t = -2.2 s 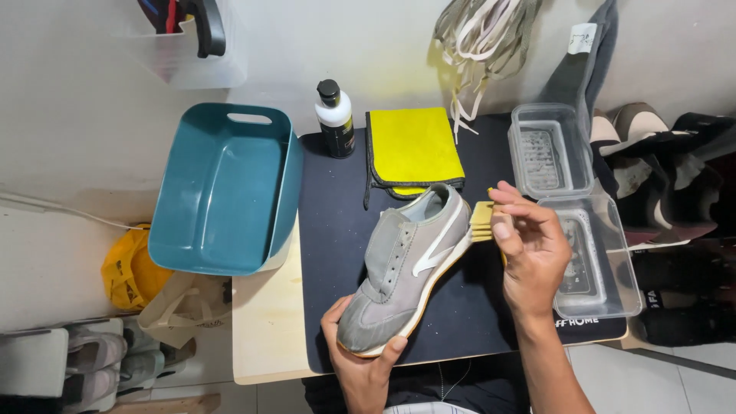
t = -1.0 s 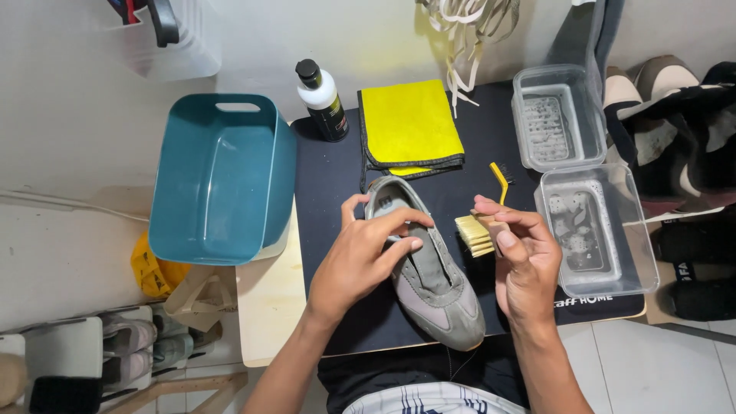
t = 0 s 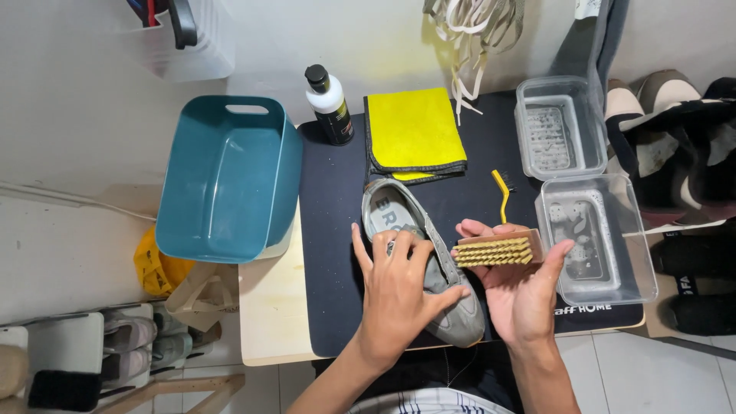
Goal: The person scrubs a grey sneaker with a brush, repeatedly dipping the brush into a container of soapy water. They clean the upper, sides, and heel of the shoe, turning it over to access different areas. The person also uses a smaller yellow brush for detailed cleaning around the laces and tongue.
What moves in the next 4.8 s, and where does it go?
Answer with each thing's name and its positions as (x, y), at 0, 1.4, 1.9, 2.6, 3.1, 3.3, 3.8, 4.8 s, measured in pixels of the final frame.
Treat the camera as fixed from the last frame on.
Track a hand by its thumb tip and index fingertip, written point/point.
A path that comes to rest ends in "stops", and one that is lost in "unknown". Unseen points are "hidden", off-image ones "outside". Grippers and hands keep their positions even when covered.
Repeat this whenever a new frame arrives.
grey sneaker: (425, 262) (413, 254) (416, 257) (421, 254) (429, 254) (431, 256) (436, 255) (432, 262)
wooden scrub brush: (498, 250) (445, 254) (447, 211) (449, 240) (474, 282) (502, 293) (467, 203) (463, 231)
left hand: (473, 289)/(430, 255) (418, 191)/(416, 219) (419, 199)/(428, 240) (423, 205)/(445, 226) (422, 209)/(447, 213) (422, 204)/(449, 215) (442, 203)/(452, 230) (443, 228)/(438, 230)
right hand: (567, 242)/(495, 233) (437, 264)/(446, 219) (431, 211)/(451, 174) (434, 240)/(448, 201) (463, 290)/(462, 247) (493, 299)/(497, 256) (450, 203)/(477, 166) (452, 233)/(484, 196)

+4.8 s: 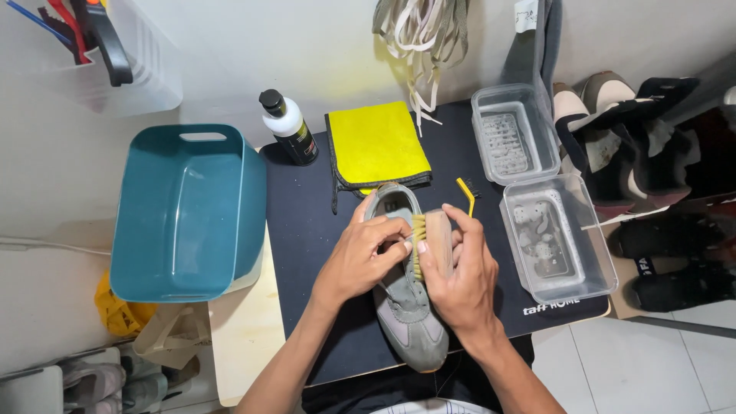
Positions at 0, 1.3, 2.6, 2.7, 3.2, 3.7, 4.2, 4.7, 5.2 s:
grey sneaker: (405, 279) (388, 285) (378, 287) (382, 290) (378, 289) (373, 281) (365, 284) (373, 291) (376, 292)
wooden scrub brush: (432, 245) (412, 282) (424, 244) (418, 253) (422, 195) (412, 194) (390, 310) (402, 227) (399, 234)
left hand: (412, 244)/(408, 247) (383, 242)/(386, 247) (392, 263)/(389, 211) (397, 272)/(402, 211) (384, 266)/(393, 217) (366, 218)/(383, 226) (367, 211)/(355, 239) (363, 207)/(350, 244) (367, 207)/(362, 258)
right hand: (422, 249)/(449, 209) (402, 281)/(413, 243) (418, 243)/(430, 203) (411, 249)/(418, 208) (420, 186)/(425, 161) (403, 193)/(419, 159) (377, 304)/(375, 273) (391, 222)/(400, 192) (385, 233)/(399, 197)

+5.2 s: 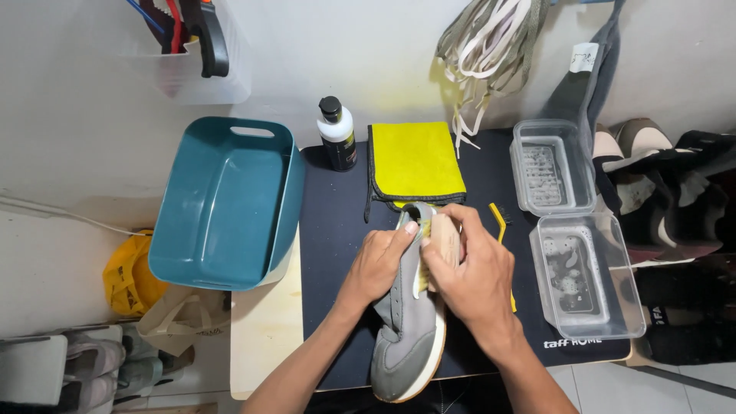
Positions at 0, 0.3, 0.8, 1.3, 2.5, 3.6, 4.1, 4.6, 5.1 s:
wooden scrub brush: (440, 250) (427, 262) (443, 237) (456, 232) (450, 247) (476, 231) (461, 341) (473, 272) (480, 290)
left hand: (408, 219)/(397, 268) (402, 215)/(390, 256) (410, 221)/(384, 251) (419, 229)/(395, 257) (419, 229)/(430, 241) (416, 224)/(422, 226) (405, 221)/(424, 234) (416, 237)/(431, 236) (406, 226)/(426, 229)
right hand: (427, 247)/(444, 213) (411, 260)/(424, 228) (428, 238)/(444, 215) (439, 225)/(457, 205) (439, 235)/(458, 214) (466, 223)/(482, 194) (442, 325)/(438, 303) (468, 260)/(479, 233) (470, 272)/(471, 247)

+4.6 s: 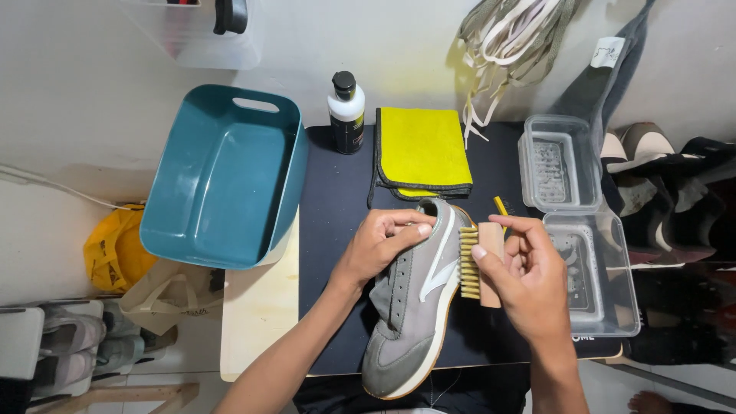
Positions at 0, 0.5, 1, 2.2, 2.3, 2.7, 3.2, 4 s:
grey sneaker: (415, 299) (414, 295) (415, 298) (455, 272) (466, 273) (458, 274) (456, 229) (447, 237)
wooden scrub brush: (482, 265) (489, 283) (479, 253) (546, 286) (545, 290) (556, 322) (537, 303) (590, 265)
left hand: (426, 226)/(440, 226) (417, 214)/(434, 219) (434, 241)/(425, 250) (450, 296)/(440, 298) (477, 322)/(461, 297) (493, 316)/(504, 329) (476, 273)/(494, 267) (475, 279)/(498, 275)
right hand: (479, 252)/(490, 225) (480, 264)/(481, 239) (477, 239)/(493, 208) (584, 274)/(536, 232) (580, 275)/(533, 237) (586, 302)/(541, 263) (555, 291)/(563, 262) (607, 253)/(630, 240)

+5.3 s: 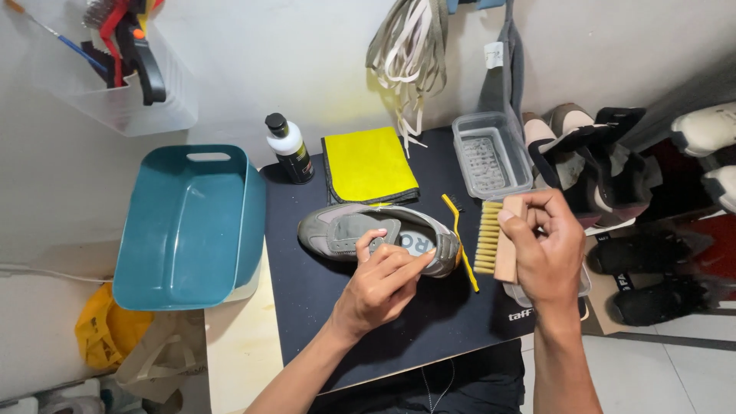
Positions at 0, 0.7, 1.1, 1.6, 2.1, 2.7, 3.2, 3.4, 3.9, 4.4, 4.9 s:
grey sneaker: (381, 238) (379, 240) (372, 249) (374, 284) (385, 287) (388, 291) (387, 300) (386, 300) (390, 302) stops
wooden scrub brush: (500, 239) (500, 253) (467, 248) (487, 303) (448, 336) (478, 298) (465, 300) (469, 296) (472, 317) (435, 334) (437, 332)
left hand: (419, 271)/(436, 255) (413, 270)/(425, 258) (411, 282)/(427, 275) (399, 344)/(407, 347) (422, 359)/(425, 356) (402, 403)/(405, 373) (373, 369)/(364, 346) (374, 353)/(358, 351) (378, 331)/(363, 311) (375, 335)/(350, 331) (393, 360)/(354, 352)
right hand: (503, 218)/(512, 209) (509, 236)/(512, 217) (475, 228)/(489, 214) (491, 276)/(494, 257) (447, 313)/(455, 296) (493, 280)/(490, 260) (475, 281)/(475, 259) (478, 279)/(482, 257) (485, 291)/(454, 272) (442, 314)/(412, 310) (453, 312)/(421, 305)

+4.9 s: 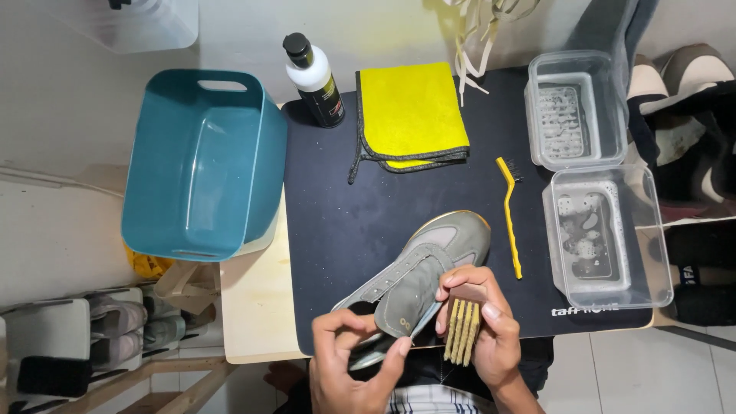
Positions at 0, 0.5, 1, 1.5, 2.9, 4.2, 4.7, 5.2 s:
grey sneaker: (412, 285) (405, 283) (417, 248) (421, 259) (416, 245) (413, 225) (409, 238) (406, 242)
wooden scrub brush: (463, 324) (456, 322) (498, 303) (484, 264) (445, 283) (429, 307) (447, 301) (425, 308)
left hand: (408, 346)/(366, 329) (380, 288)/(414, 271) (412, 288)/(412, 273) (455, 307)/(461, 299) (384, 258)/(430, 231) (389, 252)/(378, 218) (382, 278)/(373, 283) (378, 277)/(370, 245)
right hand: (487, 307)/(449, 289) (477, 305)/(440, 286) (525, 295)/(515, 257) (469, 270)/(495, 229) (446, 297)/(457, 249) (399, 323)/(407, 233) (422, 332)/(433, 221) (401, 337)/(400, 237)

